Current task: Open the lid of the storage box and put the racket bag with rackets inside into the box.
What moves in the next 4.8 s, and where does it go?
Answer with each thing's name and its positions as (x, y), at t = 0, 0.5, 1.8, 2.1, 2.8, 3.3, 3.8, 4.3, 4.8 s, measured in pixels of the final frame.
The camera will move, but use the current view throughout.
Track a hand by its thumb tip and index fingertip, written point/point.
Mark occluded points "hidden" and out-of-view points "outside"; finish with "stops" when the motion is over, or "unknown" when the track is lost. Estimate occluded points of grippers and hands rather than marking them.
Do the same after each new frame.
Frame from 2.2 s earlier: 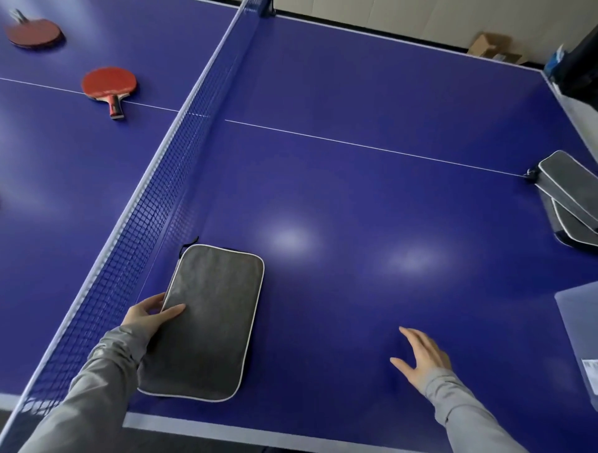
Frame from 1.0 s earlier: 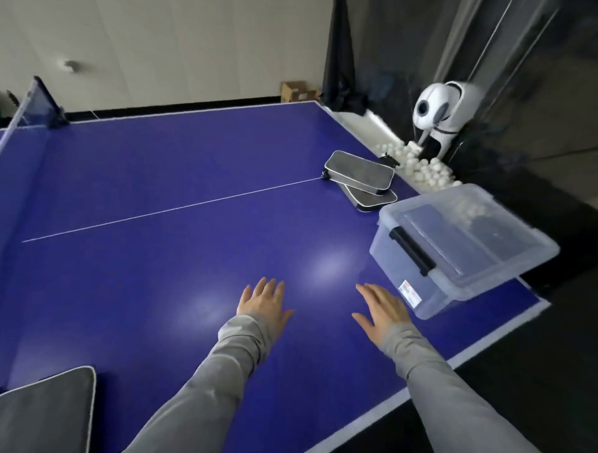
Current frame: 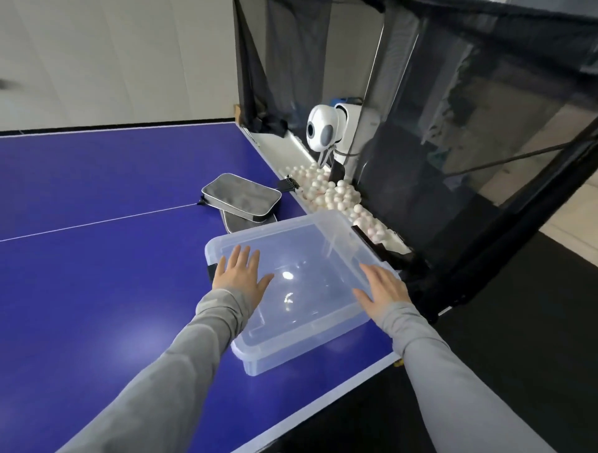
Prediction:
clear plastic box lid: (299, 278) (299, 278) (302, 273) (302, 276) (304, 259) (263, 222) (148, 211) (90, 224) (112, 260)
left hand: (269, 270)/(255, 245) (247, 283)/(210, 263) (239, 300)/(208, 282) (241, 296)/(202, 286) (253, 283)/(217, 269) (202, 252)/(161, 236) (56, 241)/(15, 232) outside (39, 291)/(27, 284)
right hand: (355, 285)/(363, 259) (357, 247)/(367, 228) (364, 247)/(358, 240) (365, 255)/(362, 239) (361, 252)/(365, 228) (325, 212)/(327, 189) (222, 203)/(232, 185) (156, 217)/(177, 203) (163, 250)/(185, 237)

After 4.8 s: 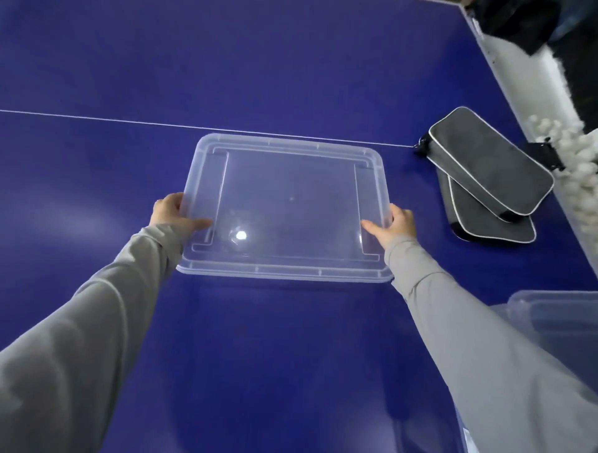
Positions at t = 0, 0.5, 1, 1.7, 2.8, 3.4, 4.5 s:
left hand: (210, 224)/(197, 205) (214, 221)/(195, 201) (220, 241)/(191, 208) (163, 415)/(128, 364) outside outside outside
right hand: (362, 220)/(389, 206) (358, 223)/(384, 207) (354, 246)/(375, 216) (308, 369)/(314, 317) outside outside outside

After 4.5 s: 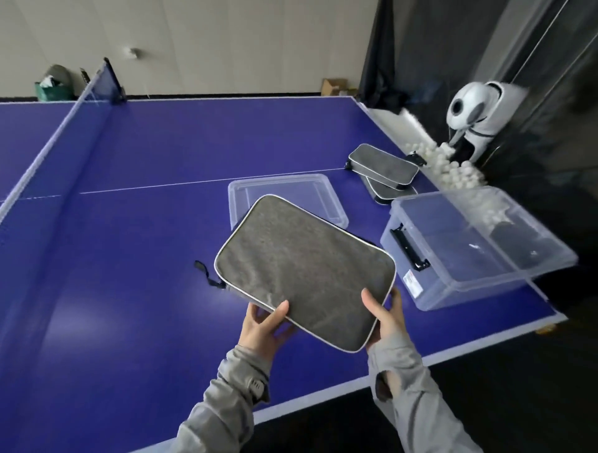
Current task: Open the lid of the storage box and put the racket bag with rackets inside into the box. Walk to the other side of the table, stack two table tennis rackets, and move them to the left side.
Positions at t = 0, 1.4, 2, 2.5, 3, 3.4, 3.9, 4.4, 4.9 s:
gray racket bag with white piping: (306, 271) (507, 204) (471, 247) (465, 257) (473, 251) (464, 257) (464, 257) (464, 257) hidden
left hand: (291, 306)/(279, 295) (451, 220)/(427, 211) (441, 265)/(410, 258) (437, 271)/(409, 267) (438, 257)/(412, 240) (437, 214)/(420, 193) (390, 251)/(362, 240) (344, 442)/(318, 452) outside
right hand: (358, 292)/(372, 277) (528, 204)/(522, 192) (485, 244)/(480, 240) (480, 252)/(479, 246) (483, 239)/(482, 224) (472, 206)/(469, 190) (417, 223)/(405, 203) (357, 358)/(335, 343) outside

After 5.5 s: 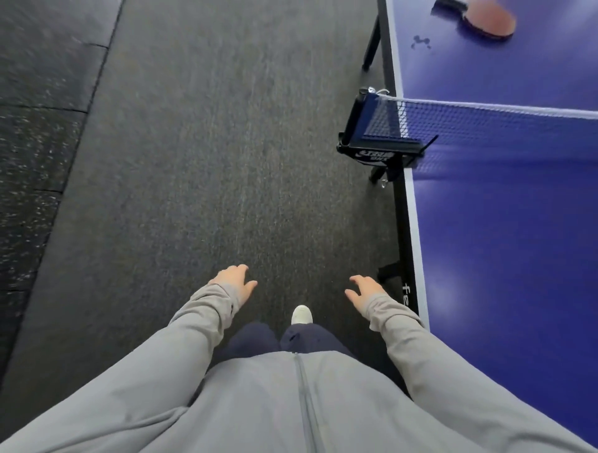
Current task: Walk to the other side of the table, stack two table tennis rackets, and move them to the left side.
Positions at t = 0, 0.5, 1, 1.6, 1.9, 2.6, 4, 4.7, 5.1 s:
dark red racket with black and gray handle: (486, 18) (486, 18) (486, 18) (486, 18) (486, 18) (486, 18) (552, 30) (522, 38) (498, 62)
bright red racket with red and black handle: outside outside outside outside outside outside outside outside (546, 51)
left hand: (253, 280)/(242, 267) (200, 177)/(192, 172) (185, 98)/(180, 95) (292, 23)/(291, 21) outside (441, 4)/outside (530, 29)/(529, 22) (497, 32)/(499, 21) (469, 53)/(472, 43)
right hand: (347, 290)/(352, 279) (281, 190)/(290, 187) (262, 103)/(273, 104) (331, 44)/(340, 52) (377, 26)/(386, 37) (466, 43)/(475, 54) outside (550, 65)/(549, 68) (493, 63)/(493, 65)

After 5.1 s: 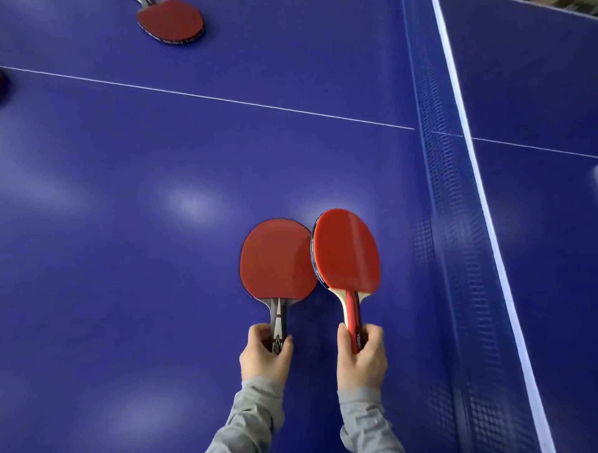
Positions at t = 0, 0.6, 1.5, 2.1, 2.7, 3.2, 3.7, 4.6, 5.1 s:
dark red racket with black and gray handle: (278, 263) (271, 275) (279, 269) (279, 267) (291, 287) (296, 404) outside outside outside
bright red racket with red and black handle: (346, 255) (280, 265) (280, 262) (285, 262) (256, 278) (255, 392) outside outside outside
left hand: (290, 336)/(274, 331) (283, 367)/(278, 332) (299, 337)/(278, 328) (281, 341)/(275, 326) (249, 368)/(247, 371) outside outside outside outside
right hand: (341, 325)/(354, 333) (280, 325)/(297, 330) (334, 335)/(343, 335) (341, 344)/(352, 335) (336, 371)/(359, 340) outside outside outside outside

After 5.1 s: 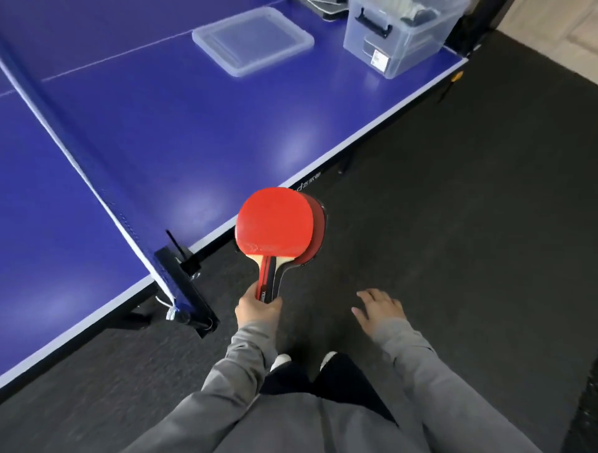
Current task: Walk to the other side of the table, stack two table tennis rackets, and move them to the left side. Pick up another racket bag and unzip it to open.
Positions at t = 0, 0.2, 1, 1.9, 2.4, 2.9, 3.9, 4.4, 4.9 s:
dark red racket with black and gray handle: (306, 233) (280, 200) (191, 162) (178, 171) (179, 172) (180, 171) stops
bright red racket with red and black handle: (274, 226) (248, 201) (161, 180) (156, 192) (158, 194) (160, 192) (157, 187) stops
left hand: (277, 296)/(272, 290) (268, 260)/(265, 258) (217, 206)/(217, 204) (196, 212)/(189, 213) (201, 213)/(185, 216) (202, 214)/(183, 213) (209, 198)/(175, 188) (254, 135)/(235, 123) (356, 76)/(339, 61)
right hand: (354, 306)/(358, 290) (343, 256)/(344, 241) (296, 164)/(288, 156) (252, 158)/(246, 151) (252, 160)/(246, 154) (255, 164)/(247, 157) (259, 160)/(251, 150) (294, 123)/(290, 110) (383, 74)/(381, 60)

